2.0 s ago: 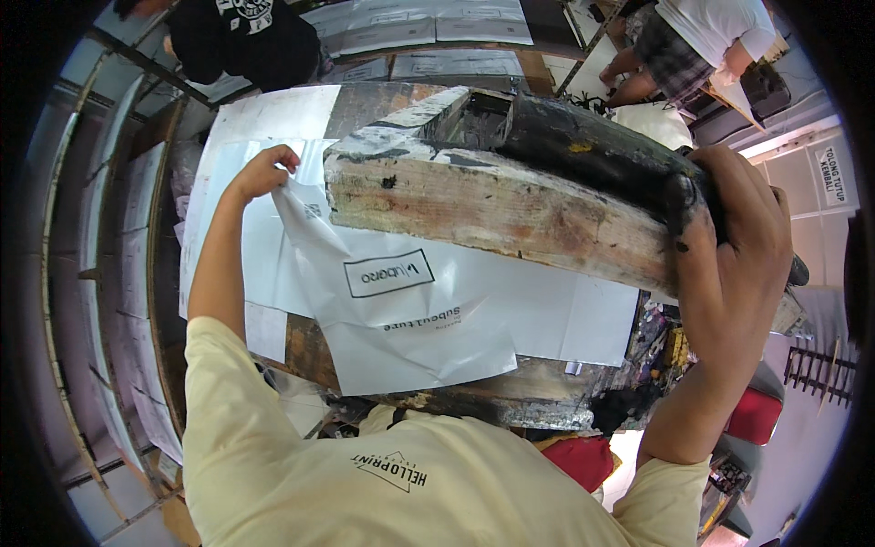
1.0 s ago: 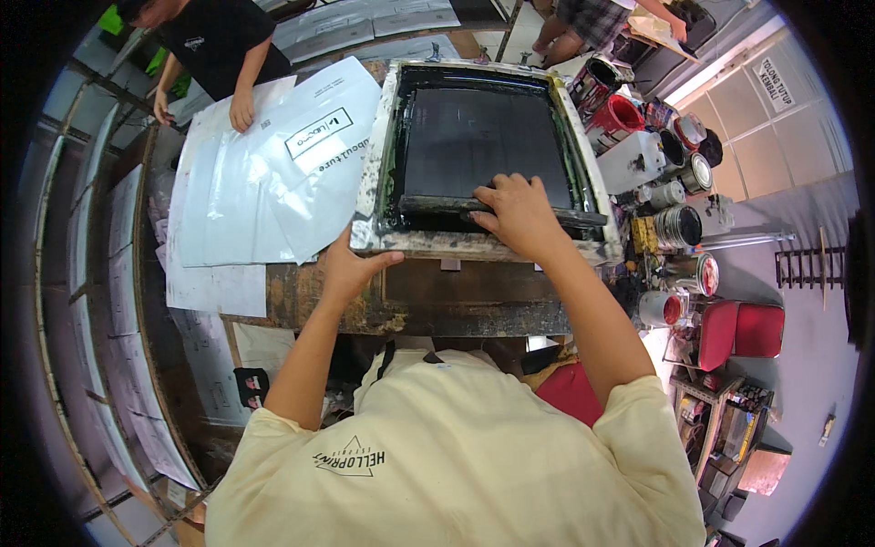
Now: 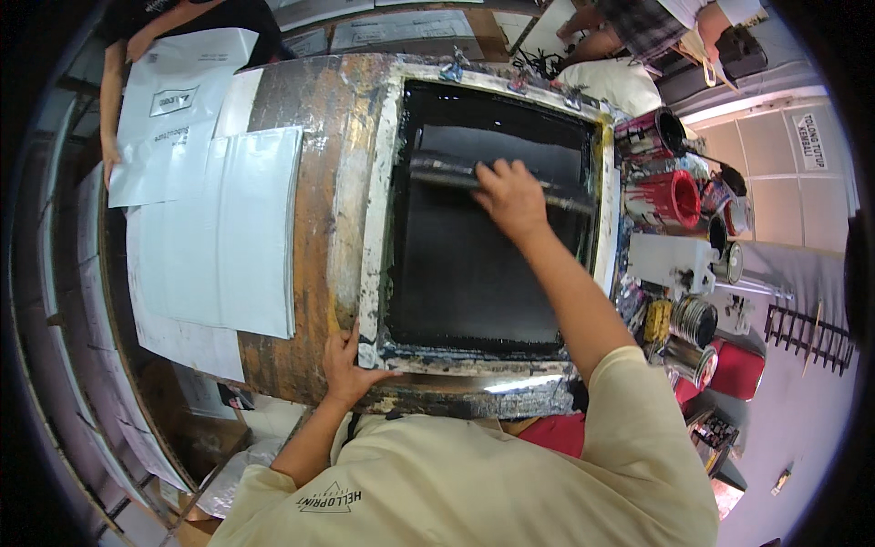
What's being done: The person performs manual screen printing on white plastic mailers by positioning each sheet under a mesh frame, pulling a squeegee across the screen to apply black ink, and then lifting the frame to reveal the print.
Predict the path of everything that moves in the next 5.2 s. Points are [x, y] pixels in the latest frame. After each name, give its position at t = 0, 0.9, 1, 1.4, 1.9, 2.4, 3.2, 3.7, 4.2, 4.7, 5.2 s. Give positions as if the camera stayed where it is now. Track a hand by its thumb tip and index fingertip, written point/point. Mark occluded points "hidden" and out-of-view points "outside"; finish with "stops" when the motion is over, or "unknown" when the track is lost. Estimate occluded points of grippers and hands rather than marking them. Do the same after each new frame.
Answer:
wooden screen printing frame: [489, 230] [502, 245] [518, 265] [536, 318] [562, 304] [573, 291] [494, 185] [490, 247] [532, 266] [542, 263] [577, 290]
black ink-covered squeegee: [500, 185] [503, 347] [512, 357] [616, 315] [675, 280] [660, 276] [622, 270] [571, 234] [626, 269] [644, 244] [676, 270]
white printed plastic mailer: [491, 277] [491, 277] [491, 277] [491, 277] [494, 263] [461, 268] [253, 230] [229, 263] stops
stack of blank white mailers: [221, 232] [221, 232] [221, 232] [221, 232] [221, 232] [221, 232] [221, 232] [221, 232] [221, 232] [221, 232] [201, 235]
left hand: [395, 376]/[358, 317] [390, 365]/[364, 326] [388, 361]/[358, 319] [377, 319]/[373, 301] [386, 295]/[376, 291] [302, 274]/[306, 262] [166, 150]/[165, 138] [408, 381]/[401, 372] [276, 324]/[276, 322] [297, 231]/[283, 228] [287, 223]/[284, 207]
right hand: [480, 197]/[479, 170] [471, 350]/[487, 331] [475, 363]/[499, 341] [574, 319]/[624, 281] [647, 289]/[676, 231] [623, 284]/[662, 234] [659, 337]/[703, 243] [635, 285]/[674, 225] [609, 279]/[649, 234] [651, 276]/[688, 221] [620, 278]/[664, 237]

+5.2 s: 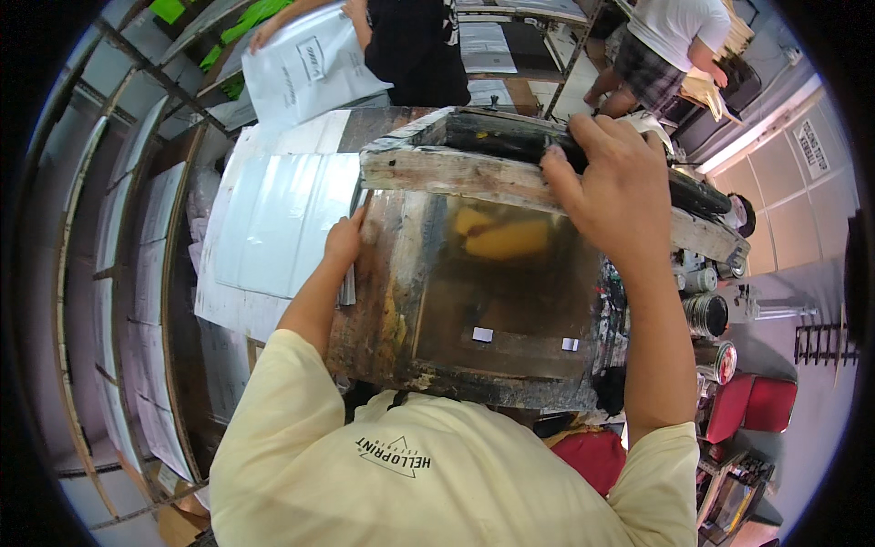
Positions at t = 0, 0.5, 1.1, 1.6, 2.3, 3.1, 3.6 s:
wooden screen printing frame: [540, 171] [529, 168] [558, 193] [556, 194] [518, 187] [528, 191] [557, 202]
black ink-covered squeegee: [588, 153] [584, 153] [589, 164] [590, 167] [550, 146] [567, 157] [562, 152]
stack of blank white mailers: [287, 223] [286, 225] [291, 224] [437, 248] [506, 272] [524, 267] [535, 291]
left hand: [361, 229]/[359, 217] [361, 223]/[354, 203] [348, 217]/[342, 216] [533, 223]/[524, 218] [621, 250]/[618, 233] [526, 190]/[522, 169] [520, 180]/[516, 160]

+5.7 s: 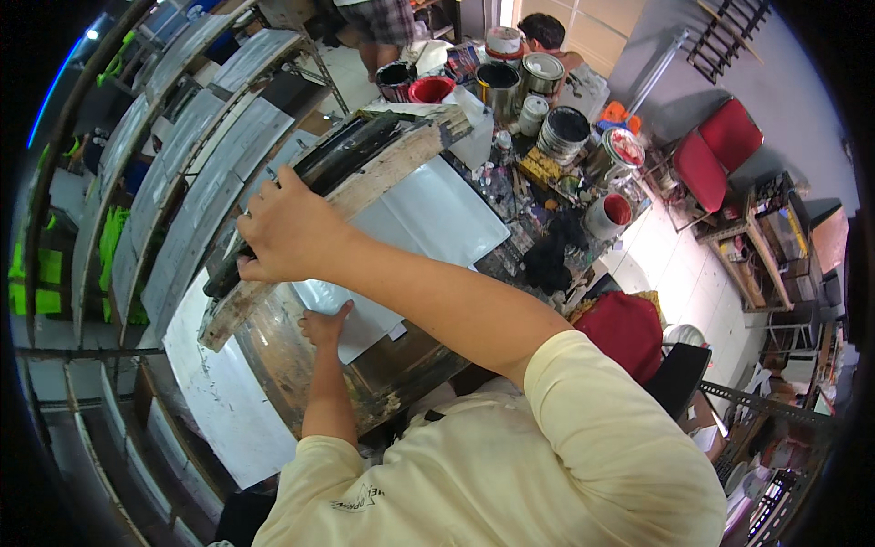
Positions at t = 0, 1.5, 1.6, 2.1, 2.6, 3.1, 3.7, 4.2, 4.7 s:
wooden screen printing frame: [335, 205] [353, 196] [327, 201] [267, 239] [267, 244] [278, 243] [293, 241] [301, 241] [357, 241]
black ink-covered squeegee: [304, 185] [310, 175] [297, 182] [260, 203] [261, 209] [272, 206] [286, 206] [293, 213] [411, 303]
stack of blank white mailers: [410, 230] [424, 225] [408, 231] [321, 293] [314, 306] [335, 294] [348, 292] [348, 292] hidden
left hand: [350, 306]/[307, 315] [433, 252]/[412, 212] [430, 248]/[411, 211] [486, 285]/[451, 250] [474, 288]/[441, 255] [374, 344]/[373, 328] [383, 337]/[379, 316] [253, 348]/[270, 298] [326, 369]/[372, 349]
right hand: [247, 266]/[265, 230] [245, 263]/[263, 229] [247, 257]/[264, 222] [245, 219]/[267, 189] [246, 228]/[266, 199] [246, 230]/[266, 198] [258, 233]/[271, 196] [266, 242]/[262, 198] [404, 325]/[399, 308]

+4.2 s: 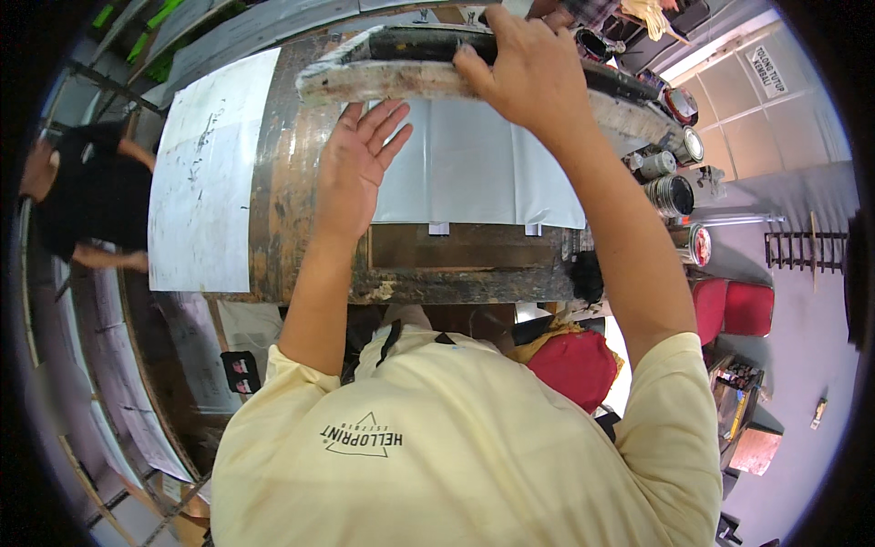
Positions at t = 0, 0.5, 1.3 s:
wooden screen printing frame: [492, 79] [467, 127] [463, 135]
black ink-covered squeegee: [513, 55] [472, 214] [466, 61]
left hand: [343, 128]/[376, 102] [343, 216]/[392, 229] [350, 239]/[393, 259]
right hand: [465, 49]/[490, 18] [452, 229]/[458, 210] [446, 65]/[454, 59]

